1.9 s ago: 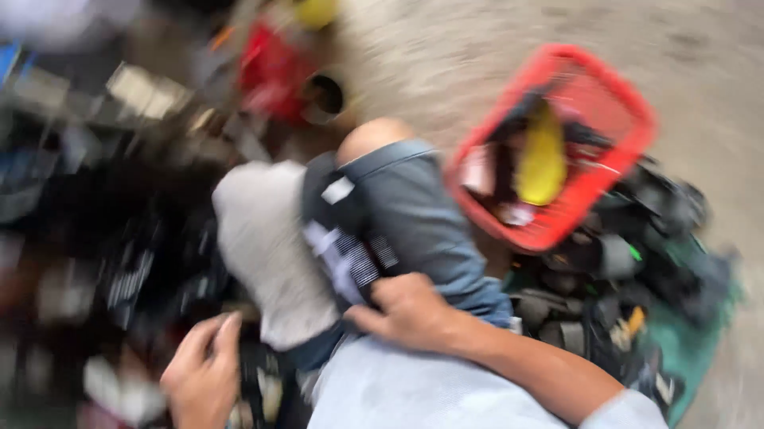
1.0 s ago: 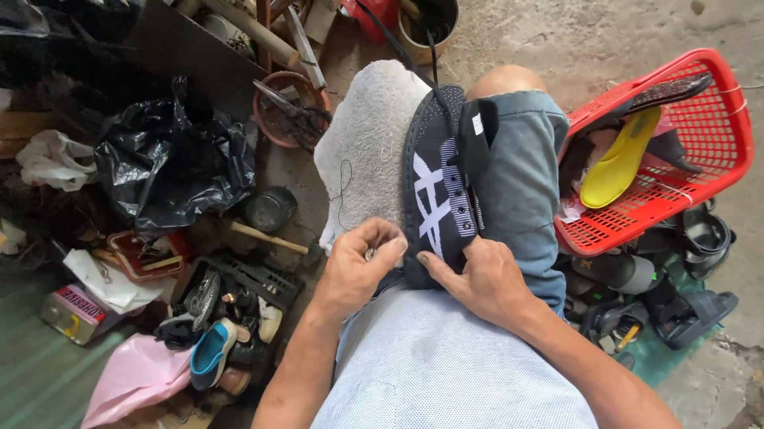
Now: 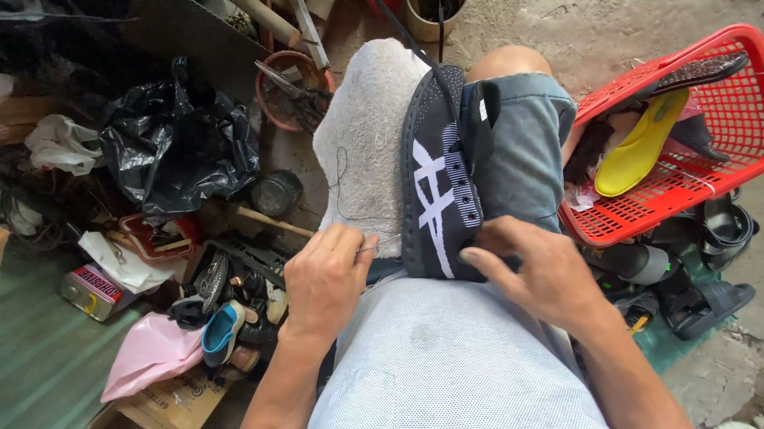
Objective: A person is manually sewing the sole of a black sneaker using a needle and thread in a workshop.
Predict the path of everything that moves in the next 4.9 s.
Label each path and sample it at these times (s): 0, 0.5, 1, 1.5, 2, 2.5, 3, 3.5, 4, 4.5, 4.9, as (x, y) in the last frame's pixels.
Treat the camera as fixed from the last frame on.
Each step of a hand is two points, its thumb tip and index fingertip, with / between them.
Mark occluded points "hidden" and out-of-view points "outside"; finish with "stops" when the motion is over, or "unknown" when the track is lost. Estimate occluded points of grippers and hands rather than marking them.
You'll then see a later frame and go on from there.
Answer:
sewing awl needle: (362, 250) (398, 257) (364, 290) (380, 278) (395, 267) (413, 291) (395, 281) (398, 254) (399, 252) (405, 244) (410, 242)
thin black thread: (339, 191) (339, 199) hidden hidden hidden hidden hidden (371, 226) stops
left hand: (375, 238)/(359, 254) (381, 245)/(385, 226) (389, 288)/(392, 295) (183, 342)/(185, 353) (389, 252)/(382, 220) (398, 261)/(416, 242) (388, 260)/(403, 249) (367, 289)/(386, 261) (370, 287)/(390, 256) (377, 281)/(400, 247) (386, 271)/(408, 244)
right hand: (468, 260)/(486, 249) (534, 268)/(561, 285) (529, 251)/(526, 227) (480, 247)/(503, 259) (541, 248)/(528, 270) (474, 249)/(463, 249) (482, 257)/(468, 257) (432, 277)/(485, 279) (435, 275)/(481, 281) (430, 271)/(480, 283) (431, 266)/(470, 281)

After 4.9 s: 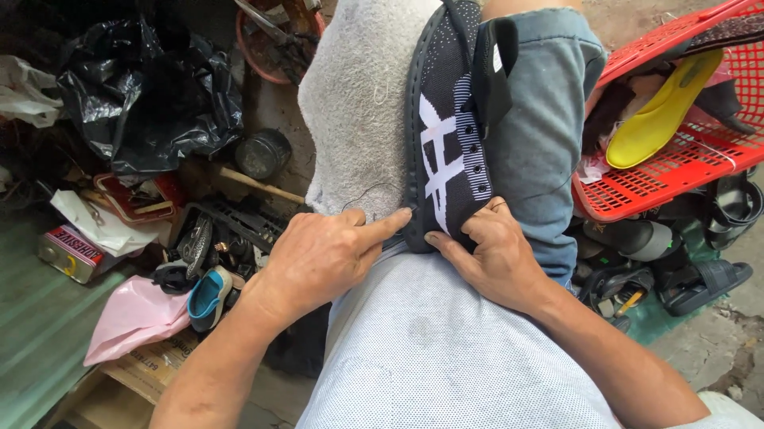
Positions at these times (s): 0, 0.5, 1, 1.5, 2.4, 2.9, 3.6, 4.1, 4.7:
black sneaker with white stripes: (451, 131) (451, 137) (446, 154) (446, 154) (439, 149) (439, 148) (446, 140) stops
sewing awl needle: (408, 212) (398, 209) (389, 207) (394, 212) (391, 210) (305, 230) (335, 242) (364, 233) (399, 223)
thin black thread: (372, 191) hidden hidden hidden hidden (353, 201) (369, 202) (359, 206) (387, 199)
left hand: (381, 243)/(406, 213) (381, 225)/(408, 207) (366, 222)/(379, 214) (372, 216)/(380, 218) (396, 219)/(372, 222) (339, 243)/(285, 240) (354, 235)/(354, 239) (404, 263)/(383, 294) (380, 208)/(383, 203)
right hand: (431, 238)/(473, 256) (437, 240)/(459, 242) (511, 213)/(506, 211) (498, 252)/(487, 247) (455, 223)/(456, 226) (462, 217)/(461, 218) (446, 250)/(462, 229) (427, 242)/(475, 250) (482, 231)/(500, 238)

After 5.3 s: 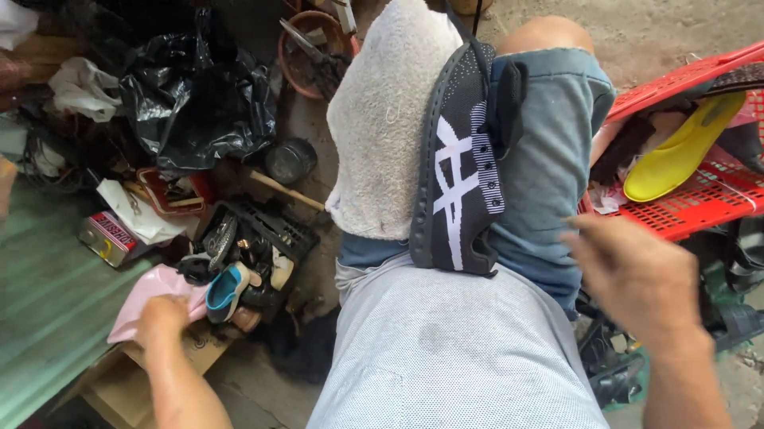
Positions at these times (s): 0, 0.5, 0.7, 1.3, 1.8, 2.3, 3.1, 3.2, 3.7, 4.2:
black sneaker with white stripes: (460, 161) (461, 159) (459, 154) (465, 151) (468, 151) (458, 151) (458, 73) (455, 73) (462, 67) (473, 73)
sewing awl needle: (405, 241) (399, 254) (403, 270) (411, 290) (410, 283) (408, 241) (405, 169) (406, 162) (410, 148) (424, 146)
left hand: (189, 291)/(182, 297) (403, 238)/(404, 216) (411, 238)/(422, 232) (397, 249)/(417, 229) (396, 242)/(418, 221) (356, 240)/(367, 215) (372, 207)/(398, 181) (372, 199)/(400, 171) (371, 185)/(402, 158) (377, 177)/(416, 146)
right hand: (567, 243)/(569, 225) (492, 233)/(510, 246) (506, 235)/(531, 257) (494, 236)/(477, 226) (497, 245)/(507, 255) (471, 259)/(472, 236) (439, 172)/(469, 196) (437, 168)/(462, 191) stops

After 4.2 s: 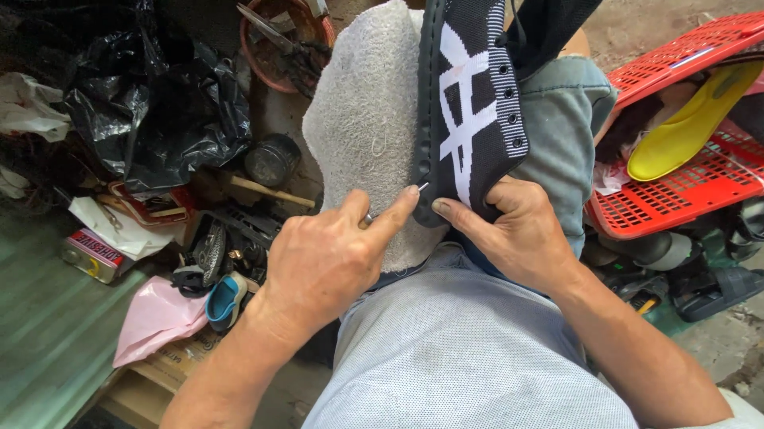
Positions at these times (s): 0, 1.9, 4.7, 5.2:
black sneaker with white stripes: (473, 101) hidden (504, 160) (454, 130)
sewing awl needle: (421, 188) hidden hidden (339, 242)
left hand: (371, 226)/(412, 191) (429, 187)/(439, 170) (362, 174)/(369, 163) (367, 236)/(373, 202)

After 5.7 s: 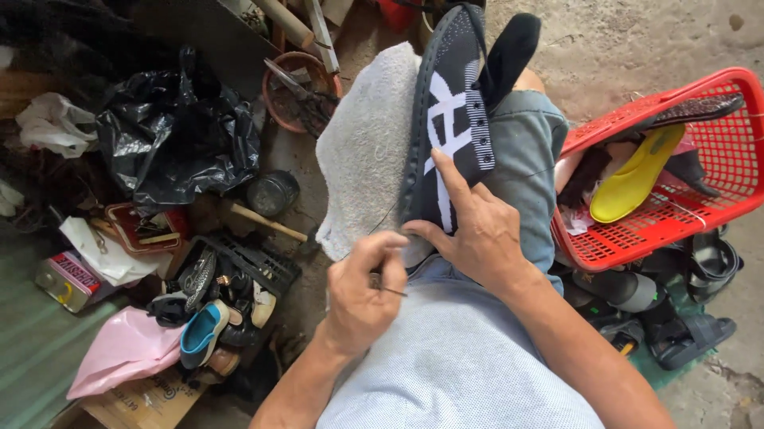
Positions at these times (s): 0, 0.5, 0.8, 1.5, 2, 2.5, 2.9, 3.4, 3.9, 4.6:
black sneaker with white stripes: (449, 125) (459, 130) (457, 126) (461, 126) (461, 126) (465, 123) (466, 124) (463, 131) (453, 135) (450, 134)
sewing awl needle: (389, 290) (383, 241) (409, 226) hidden hidden (404, 245) (413, 244) (410, 231) (406, 217) (410, 209)
thin black thread: (384, 219) (396, 206) (402, 213) (364, 220) hidden hidden hidden hidden (377, 220) (377, 220)
left hand: (393, 250)/(405, 237) (383, 226)/(375, 225) (404, 227)/(402, 217) (196, 299)/(183, 294) (402, 227)/(407, 216) (437, 232)/(445, 232) (440, 230)/(447, 230) (367, 226)/(365, 208) (377, 255)/(398, 229) (377, 246)/(405, 217)
right hand: (408, 221)/(436, 151) (498, 197)/(489, 181) (484, 201)/(499, 203) (579, 183)/(581, 202) (604, 164)/(592, 195) (608, 138)/(604, 161) (626, 149)/(622, 175) (477, 246)/(485, 205) (428, 226)/(450, 245) (434, 229)/(437, 240)

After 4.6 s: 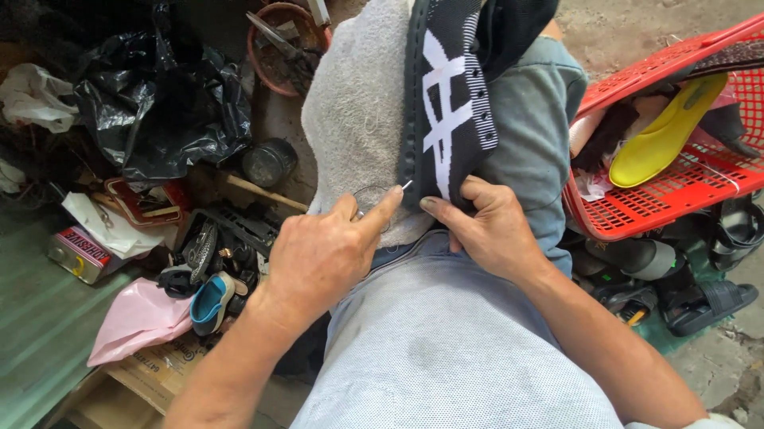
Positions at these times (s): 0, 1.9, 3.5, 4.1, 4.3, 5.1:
black sneaker with white stripes: (449, 98) (469, 129) (447, 92) (499, 67) (499, 67) (465, 125)
right hand: (432, 206)/(436, 217) (484, 198)/(477, 180) (445, 175)/(437, 172) (545, 204)/(570, 166) (477, 213)/(471, 176) (497, 208)/(525, 148)

